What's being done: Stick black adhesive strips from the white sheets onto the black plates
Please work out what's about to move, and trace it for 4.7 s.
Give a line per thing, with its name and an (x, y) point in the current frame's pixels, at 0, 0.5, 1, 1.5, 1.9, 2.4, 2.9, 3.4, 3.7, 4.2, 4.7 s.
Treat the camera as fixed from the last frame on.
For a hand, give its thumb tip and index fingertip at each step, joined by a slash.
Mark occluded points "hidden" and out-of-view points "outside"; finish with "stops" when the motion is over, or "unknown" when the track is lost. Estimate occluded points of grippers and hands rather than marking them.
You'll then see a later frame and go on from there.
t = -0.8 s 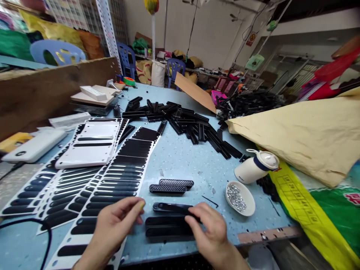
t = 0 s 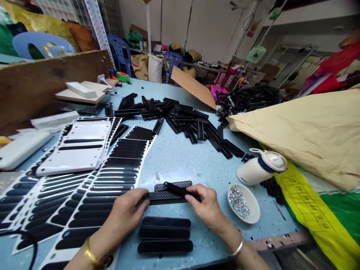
glossy black adhesive strip: (182, 191) (168, 204) stops
black lattice plate: (164, 197) (167, 208) (165, 209) (164, 209) (165, 208) (165, 208) (165, 208) stops
left hand: (147, 198)/(150, 192) (147, 209)/(153, 201) (147, 208)/(153, 206) (148, 207)/(153, 206) (148, 207)/(153, 206) (150, 206)/(153, 203) (154, 200)/(153, 206) (154, 200)/(153, 207) (154, 200)/(153, 207) (155, 199)/(153, 204) (155, 199)/(154, 204)
right hand: (188, 195)/(186, 192) (185, 205)/(182, 202) (181, 205)/(177, 203) (179, 205)/(175, 204) (179, 206)/(175, 204) (179, 206)/(175, 205) (179, 205)/(175, 206) (178, 207)/(175, 202) (179, 207)/(175, 201) (195, 195)/(191, 193) (184, 202)/(186, 206)

